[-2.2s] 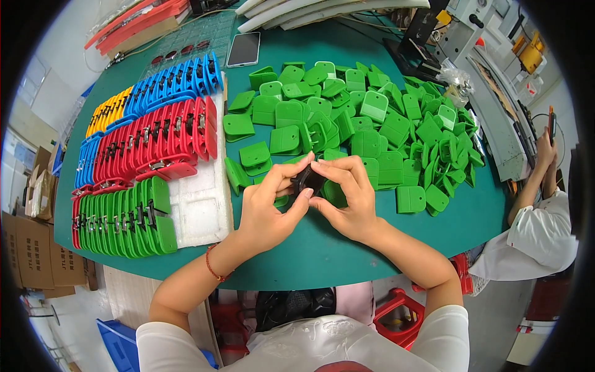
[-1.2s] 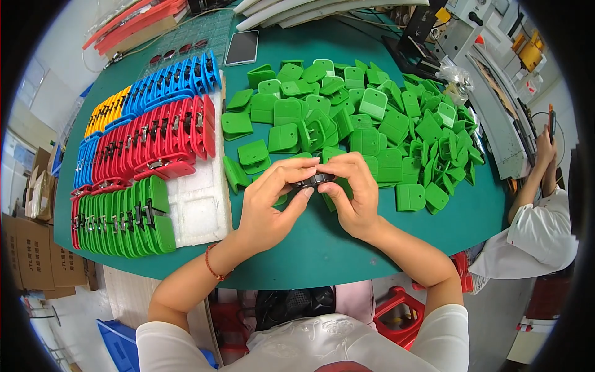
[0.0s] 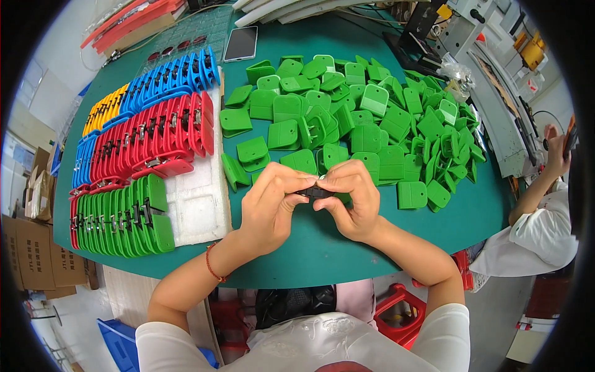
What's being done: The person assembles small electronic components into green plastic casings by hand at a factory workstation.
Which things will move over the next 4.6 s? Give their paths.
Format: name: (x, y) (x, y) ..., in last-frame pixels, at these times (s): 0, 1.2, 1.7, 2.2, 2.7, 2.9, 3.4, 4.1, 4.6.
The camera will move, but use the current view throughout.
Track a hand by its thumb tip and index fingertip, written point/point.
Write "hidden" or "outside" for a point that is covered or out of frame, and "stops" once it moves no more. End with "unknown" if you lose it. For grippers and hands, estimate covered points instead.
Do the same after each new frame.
small black component: (315, 193) (314, 192) (309, 188) (308, 187) (308, 184) (308, 186) (307, 192) (274, 147) (278, 153)
green plastic clip: (299, 163) (299, 163) (299, 163) (299, 163) (299, 163) (299, 163) (299, 163) (316, 148) (327, 142)
left hand: (306, 193)/(310, 182) (313, 197)/(311, 181) (300, 194)/(311, 177) (300, 194)/(311, 177) (310, 194)/(304, 175) (310, 194)/(308, 181) (304, 199)/(299, 186) (271, 155)/(263, 139) (275, 160)/(267, 144)
right hand: (311, 205)/(324, 185) (318, 201)/(329, 192) (312, 201)/(323, 178) (312, 203)/(325, 175) (317, 195)/(323, 175) (317, 196)/(323, 180) (318, 199)/(322, 183) (329, 166)/(334, 160) (344, 158)/(351, 125)

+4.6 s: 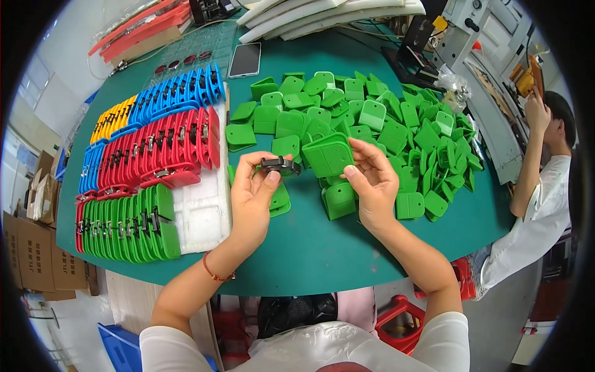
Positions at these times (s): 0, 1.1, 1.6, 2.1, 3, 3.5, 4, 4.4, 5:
small black component: (281, 166) (255, 161) (299, 180) (299, 182) (301, 198) (287, 199) (235, 194) (214, 202) (188, 212)
green plastic clip: (327, 155) (282, 174) (287, 202) (287, 204) (295, 226) (301, 222) (233, 233) (179, 237) (178, 238)
green plastic clip: (338, 200) (331, 193) (345, 149) (328, 175) (293, 172) (264, 184) (218, 172) (172, 198) (172, 199)
left hand: (278, 173)/(271, 158) (252, 160)/(244, 139) (305, 191)/(287, 166) (309, 197)/(294, 173) (295, 193)/(281, 155) (279, 204)/(267, 170) (227, 192)/(202, 129) (178, 212)/(167, 176) (209, 210)/(202, 178)
right hand: (344, 170)/(350, 139) (339, 200)/(331, 179) (360, 160)/(368, 149) (341, 167)/(336, 151) (297, 234)/(282, 198) (296, 224)/(294, 226) (312, 215)/(282, 211) (301, 214)/(283, 215) (304, 215)/(286, 220)

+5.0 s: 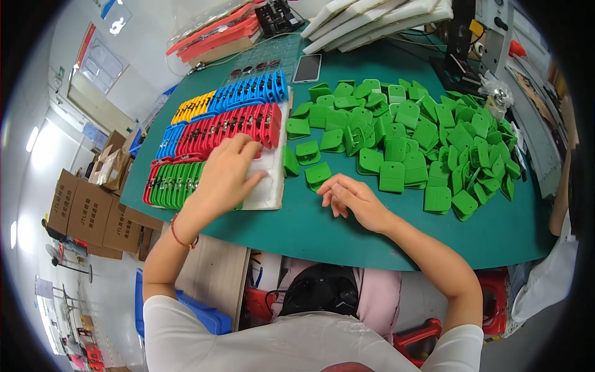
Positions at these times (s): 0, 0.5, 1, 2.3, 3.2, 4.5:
small black component: (246, 173) (234, 179) stops
green plastic clip: (318, 176) (318, 176) (318, 176) (338, 175) (365, 151) (363, 154)
left hand: (261, 174)/(259, 149) (415, 288)/(440, 263) (364, 315)/(378, 317) (346, 304)/(354, 301) stops
right hand: (334, 188)/(321, 194) (333, 176)/(317, 187) (327, 206)/(329, 197) (352, 189)/(338, 173) (368, 167)/(378, 142) (362, 166)/(382, 162)

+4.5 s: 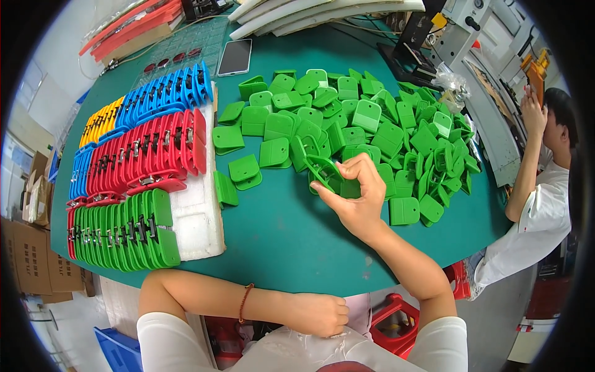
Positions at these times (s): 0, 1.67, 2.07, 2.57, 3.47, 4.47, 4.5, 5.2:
green plastic clip: (324, 174) (339, 167) (341, 169) (327, 171) (319, 175) (320, 174) (321, 174) (336, 166)
green plastic clip: (316, 184) (316, 184) (316, 184) (316, 184) (316, 184) (316, 184) (316, 184) (311, 171)
right hand: (318, 184)/(345, 180) (342, 177)/(349, 153) (340, 180)/(346, 155) (322, 183)/(338, 158) (319, 188)/(329, 167) (322, 185)/(330, 163) (323, 184)/(330, 163) (342, 175)/(347, 152)

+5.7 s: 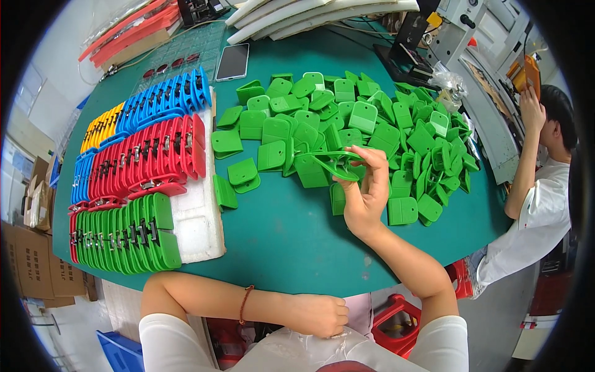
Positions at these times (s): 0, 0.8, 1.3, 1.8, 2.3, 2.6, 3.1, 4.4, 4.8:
green plastic clip: (337, 165) (338, 177) (337, 182) (337, 182) (336, 184) (330, 178) (328, 183) (326, 167) (314, 185)
green plastic clip: (311, 170) (306, 182) (302, 187) (297, 187) (290, 192) (304, 167) (300, 167) (295, 249) (295, 249)
right hand: (339, 173)/(352, 149) (337, 182)/(354, 157) (337, 187)/(354, 161) (336, 188)/(354, 162) (335, 190)/(352, 164) (331, 190)/(349, 159) (327, 193)/(348, 162) (327, 181)/(339, 153) (314, 198)/(319, 171)

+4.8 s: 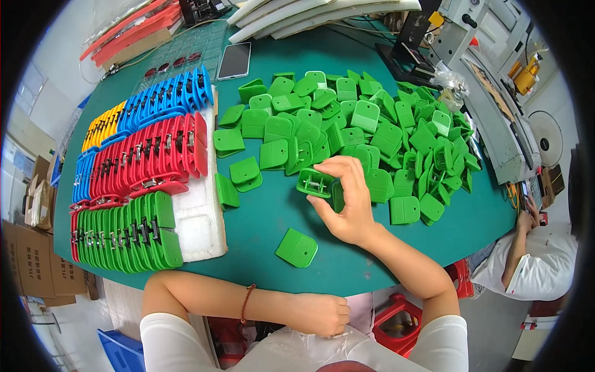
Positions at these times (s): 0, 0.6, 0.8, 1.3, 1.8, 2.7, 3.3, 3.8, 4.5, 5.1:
green plastic clip: (316, 183) (309, 188) (312, 190) (308, 196) stops
green plastic clip: (297, 248) (297, 248) (297, 248) (297, 248) (293, 255) (319, 179) (314, 178) (311, 184) stops
right hand: (315, 196)/(320, 169) (311, 205)/(322, 197) (315, 202)/(321, 182) (327, 226)/(297, 222) (306, 259)/(279, 249) (322, 195)/(317, 175) (328, 193)/(318, 168) (320, 199)/(309, 174) stops

